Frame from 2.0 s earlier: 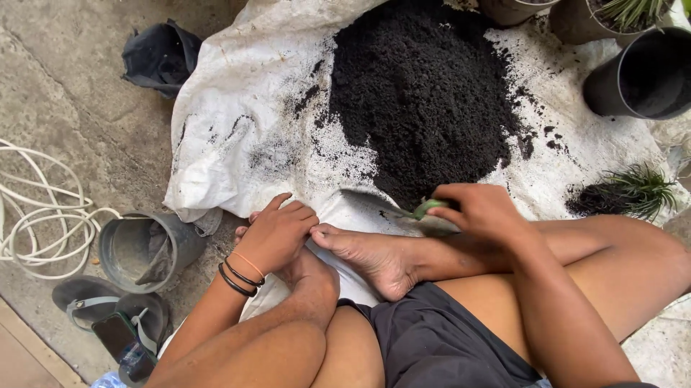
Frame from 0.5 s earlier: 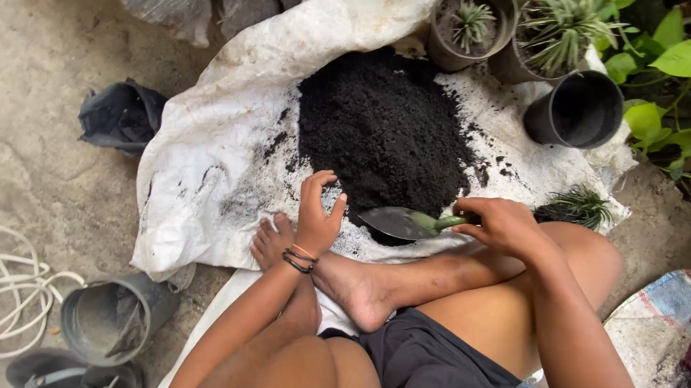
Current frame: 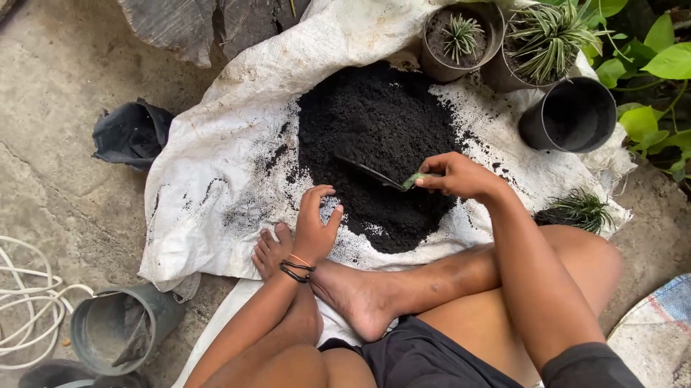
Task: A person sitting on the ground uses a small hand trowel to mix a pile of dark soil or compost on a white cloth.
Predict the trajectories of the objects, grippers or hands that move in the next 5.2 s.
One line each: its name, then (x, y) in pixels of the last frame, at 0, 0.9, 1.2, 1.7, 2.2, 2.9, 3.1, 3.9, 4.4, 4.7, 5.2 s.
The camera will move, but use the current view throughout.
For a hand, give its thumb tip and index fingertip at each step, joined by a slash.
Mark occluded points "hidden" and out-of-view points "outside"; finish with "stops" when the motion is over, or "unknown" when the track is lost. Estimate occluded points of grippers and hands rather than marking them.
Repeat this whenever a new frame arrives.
hand trowel with green handle: (391, 180) (441, 137) (407, 141) (417, 148) (449, 148) (432, 150) (445, 156) (418, 165) (435, 115) (411, 131) (420, 144)
left hand: (339, 206)/(335, 192) (366, 181)/(373, 171) (305, 136)/(348, 113) (301, 124)/(323, 99) (388, 135)/(375, 102) (345, 130)/(347, 113) (358, 128)/(342, 107) (371, 141)/(357, 117) (343, 143)/(333, 119) (337, 141)/(330, 117) (368, 133)/(363, 106)
right hand: (420, 183)/(422, 183) (439, 164)/(428, 173) (422, 182)/(417, 177) (425, 184)/(432, 168) (442, 175)/(433, 183) (432, 186)/(427, 191) (441, 181)/(431, 191) (413, 187)/(405, 199) (438, 143)/(442, 148) (434, 160)/(437, 154) (418, 171)/(412, 179)

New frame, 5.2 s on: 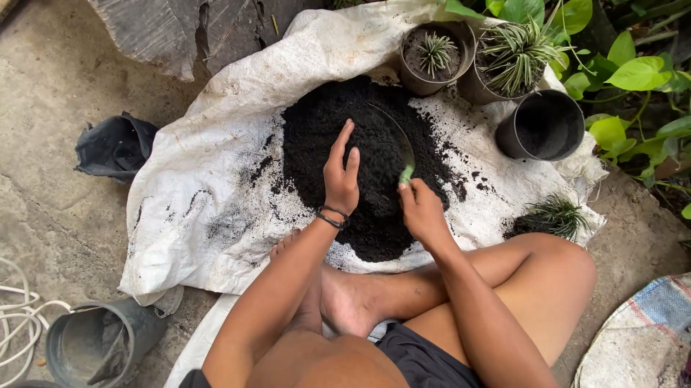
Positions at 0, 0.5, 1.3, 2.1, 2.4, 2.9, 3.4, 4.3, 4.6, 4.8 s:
hand trowel with green handle: (407, 160) (398, 181) (421, 159) (442, 162) (402, 165) (415, 181) (424, 162) (396, 173) (434, 142) (405, 162)
left hand: (355, 148)/(350, 122) (352, 157)/(339, 139) (351, 164)/(339, 133) (329, 151)/(314, 133) (352, 154)/(341, 129) (348, 155)/(332, 134) (315, 153)/(308, 130) (311, 154)/(306, 132) (323, 152)/(316, 131) (329, 156)/(321, 135)
right hand: (405, 185)/(400, 194) (395, 203)/(391, 209) (419, 199)/(425, 196) (437, 192)/(435, 194) (396, 192)/(394, 193) (408, 207)/(408, 209) (430, 200)/(433, 200) (413, 208)/(417, 207) (431, 177)/(438, 175) (415, 198)/(419, 197)

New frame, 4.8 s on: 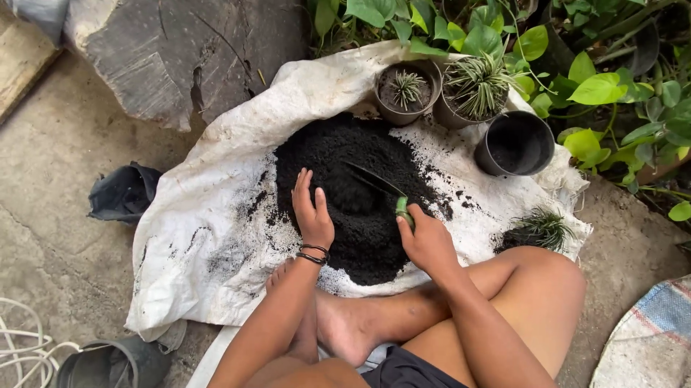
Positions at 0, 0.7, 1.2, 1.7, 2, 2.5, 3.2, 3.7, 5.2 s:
hand trowel with green handle: (389, 188) (427, 188) (414, 189) (384, 200) (415, 199) (405, 186) (401, 187) (376, 231) (384, 200)
left hand: (318, 187)/(311, 169) (321, 182)/(304, 165) (323, 189)/(307, 164) (331, 183)/(321, 163) (311, 180)/(299, 163) (343, 176)/(345, 161) (309, 179)/(331, 178) (285, 187)/(295, 177) (334, 162)/(337, 148)
right hand: (400, 220)/(405, 219) (431, 218)/(428, 220) (414, 222)/(413, 219) (380, 232)/(383, 233) (413, 227)/(409, 234) (409, 222)/(412, 219) (408, 222)/(409, 221) (409, 245)/(406, 228) (386, 216)/(373, 227)

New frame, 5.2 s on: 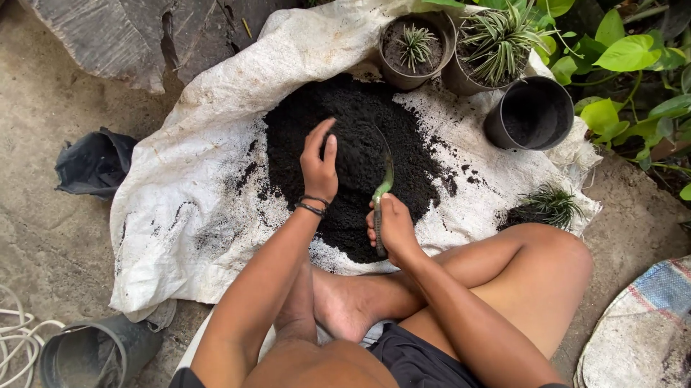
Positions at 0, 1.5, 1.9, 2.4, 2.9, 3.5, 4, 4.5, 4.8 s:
hand trowel with green handle: (385, 176) (407, 133) (398, 127) (408, 174) (432, 161) (429, 164) (404, 167) (364, 174) (434, 156)
left hand: (331, 134)/(334, 117) (342, 120)/(350, 115) (310, 138)/(307, 122) (324, 147)/(314, 134) (298, 159)/(296, 144) (302, 158)/(287, 139) (326, 165)/(327, 142) (290, 162)/(287, 144) (309, 152)/(295, 137)
right hand: (387, 193)/(373, 205) (413, 164)/(418, 162) (403, 156)/(408, 157) (403, 197)/(398, 207) (430, 193)/(431, 201) (427, 195)/(426, 201) (401, 201)/(406, 201) (383, 202)/(390, 201) (432, 191)/(427, 197)

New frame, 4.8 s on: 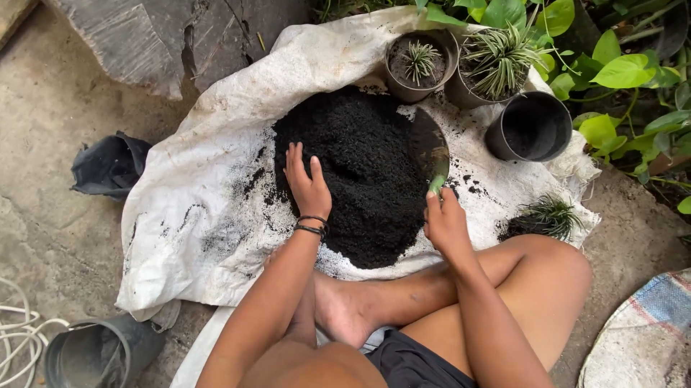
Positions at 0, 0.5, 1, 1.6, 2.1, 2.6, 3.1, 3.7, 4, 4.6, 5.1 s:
hand trowel with green handle: (434, 162) (418, 161) (404, 168) (380, 129) (429, 151) (414, 150) (396, 178) (378, 182) (388, 170) (407, 136) (402, 180)
left hand: (313, 156)/(299, 142) (314, 167)/(307, 139) (341, 162)/(344, 138) (321, 112)/(316, 104) (309, 134)/(300, 123) (318, 140)/(312, 116) (340, 146)/(330, 133) (298, 160)/(296, 143) (293, 158)/(292, 143) (300, 161)/(299, 146) (331, 148)/(312, 132)
right hand: (432, 196)/(427, 201) (421, 196)/(423, 195) (400, 202)/(404, 200) (382, 152)/(389, 161) (425, 176)/(432, 183) (422, 190)/(430, 187) (388, 202)/(392, 205) (397, 212)/(403, 209) (406, 210)/(411, 202) (411, 167)/(420, 163) (393, 197)/(392, 203)

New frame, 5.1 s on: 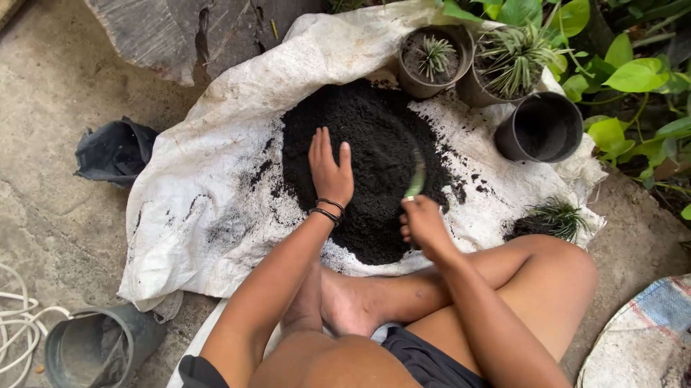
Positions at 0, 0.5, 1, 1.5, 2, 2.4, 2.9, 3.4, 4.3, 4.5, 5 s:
hand trowel with green handle: (416, 181) (435, 176) (415, 182) (394, 177) (407, 153) (430, 184) (445, 176) (434, 156) (409, 122) (385, 115) (449, 158)
left hand: (346, 145)/(326, 128) (327, 153)/(312, 135) (300, 152)/(288, 129) (314, 153)/(305, 131) (313, 152)/(305, 131) (333, 152)/(318, 137) (315, 153)/(294, 139) (315, 151)/(302, 130) (317, 152)/(305, 135) (313, 150)/(303, 135) (317, 143)/(307, 130)
right hand: (405, 198)/(403, 203) (430, 200)/(427, 206) (407, 211)/(416, 206) (403, 215)/(407, 213) (410, 186)/(416, 180) (423, 211)/(420, 216) (442, 202)/(446, 203) (435, 197)/(441, 195) (415, 144)/(420, 153) (399, 140)/(406, 151) (448, 185)/(448, 193)

